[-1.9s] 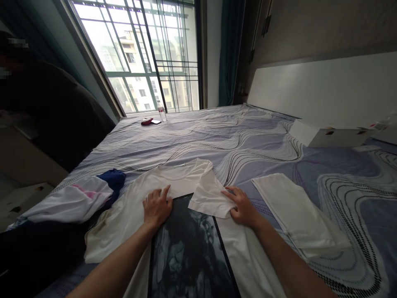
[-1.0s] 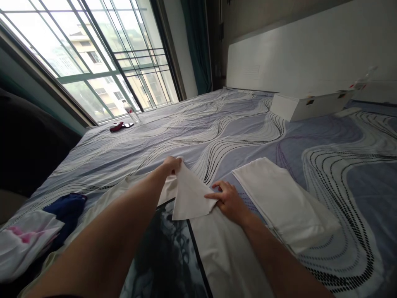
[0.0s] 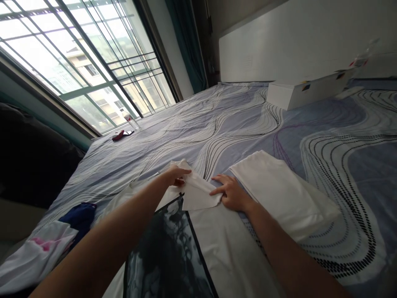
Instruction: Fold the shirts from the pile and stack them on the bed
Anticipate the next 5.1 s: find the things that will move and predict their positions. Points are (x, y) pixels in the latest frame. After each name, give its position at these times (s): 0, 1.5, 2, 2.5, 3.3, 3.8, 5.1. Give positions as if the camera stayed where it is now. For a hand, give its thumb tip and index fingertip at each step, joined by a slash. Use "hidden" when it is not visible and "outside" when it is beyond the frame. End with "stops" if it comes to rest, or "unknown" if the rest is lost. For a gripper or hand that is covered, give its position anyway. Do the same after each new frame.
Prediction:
white T-shirt with dark print: (174, 244) (178, 247) (171, 270) (180, 292) outside outside outside
right hand: (223, 197)/(209, 194) (198, 211)/(196, 193) (205, 199)/(200, 189) (223, 236)/(220, 211) outside/(279, 291) outside/(148, 275) (138, 294)/(143, 255)

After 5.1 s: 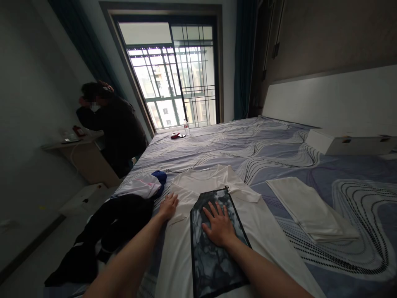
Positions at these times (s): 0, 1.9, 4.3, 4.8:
white T-shirt with dark print: (220, 244) (222, 261) outside outside
right hand: (202, 225)/(203, 208) (329, 294)/(325, 295) unknown

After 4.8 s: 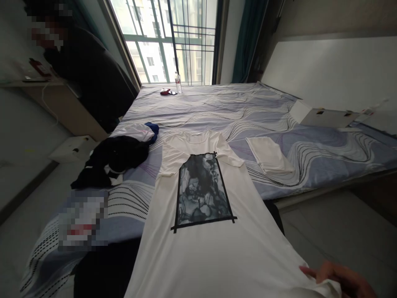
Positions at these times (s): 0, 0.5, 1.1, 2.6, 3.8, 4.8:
white T-shirt with dark print: (205, 192) (201, 188) (198, 162) (198, 163) (194, 161) (195, 172)

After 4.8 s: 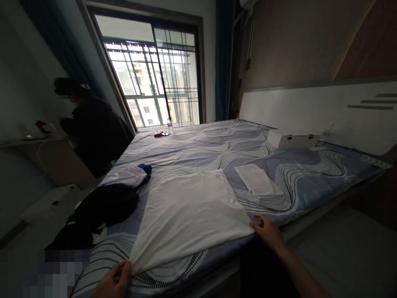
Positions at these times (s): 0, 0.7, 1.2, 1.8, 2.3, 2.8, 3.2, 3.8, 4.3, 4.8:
white T-shirt with dark print: (189, 211) (190, 212) (193, 228) (193, 239) (190, 223) (191, 212) (194, 208) (193, 210) (187, 212) (189, 211)
left hand: (132, 261)/(130, 265) (134, 255)/(132, 261) (120, 290)/(117, 294) outside (121, 244)/(120, 240) (149, 196)/(148, 196) (156, 195)/(155, 193) (179, 205)/(175, 196) (168, 209)/(169, 201) (176, 199)/(174, 191)
right hand: (251, 223)/(252, 224) (248, 223)/(247, 227) (265, 235)/(262, 227) (269, 247)/(261, 235) (249, 200)/(249, 198) (225, 179)/(226, 179) (226, 180)/(227, 178) (200, 201)/(203, 191) (196, 203)/(198, 192) (198, 191)/(201, 184)

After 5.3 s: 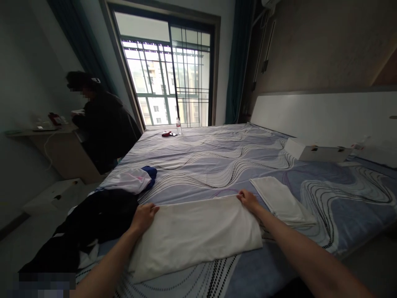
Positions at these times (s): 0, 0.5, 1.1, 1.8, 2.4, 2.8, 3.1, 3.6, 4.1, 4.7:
white T-shirt with dark print: (198, 233) (199, 234) (198, 230) (198, 231) (199, 233) (201, 234) (202, 246) (198, 242) (195, 248) (202, 243)
left hand: (158, 208)/(157, 213) (184, 212)/(185, 202) (147, 247)/(137, 258) (137, 261)/(129, 279) (129, 274)/(126, 283) (147, 258)/(143, 272) (147, 278)/(135, 276) (181, 229)/(176, 216) (133, 233)/(137, 225) (128, 237)/(134, 227)
right hand: (238, 197)/(238, 197) (215, 210)/(213, 198) (257, 225)/(259, 236) (257, 229)/(260, 237) (261, 229)/(262, 232) (255, 228)/(259, 236) (260, 234)/(264, 226) (209, 221)/(213, 205) (225, 222)/(228, 204) outside/(146, 258)

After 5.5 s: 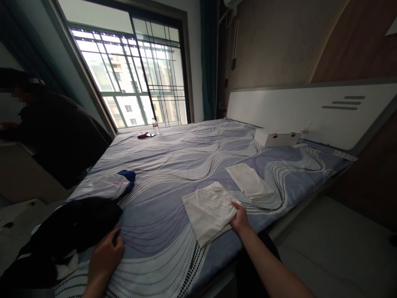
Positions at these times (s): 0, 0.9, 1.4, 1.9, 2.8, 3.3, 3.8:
white T-shirt with dark print: hidden (211, 211) (173, 244) (174, 246) (173, 248) (173, 247) (167, 242)
left hand: (119, 237)/(120, 229) (188, 205)/(188, 204) (137, 248)/(131, 247) (169, 235)/(167, 220) (156, 232)/(150, 221) (159, 235)/(152, 223) (185, 267)/(178, 247)

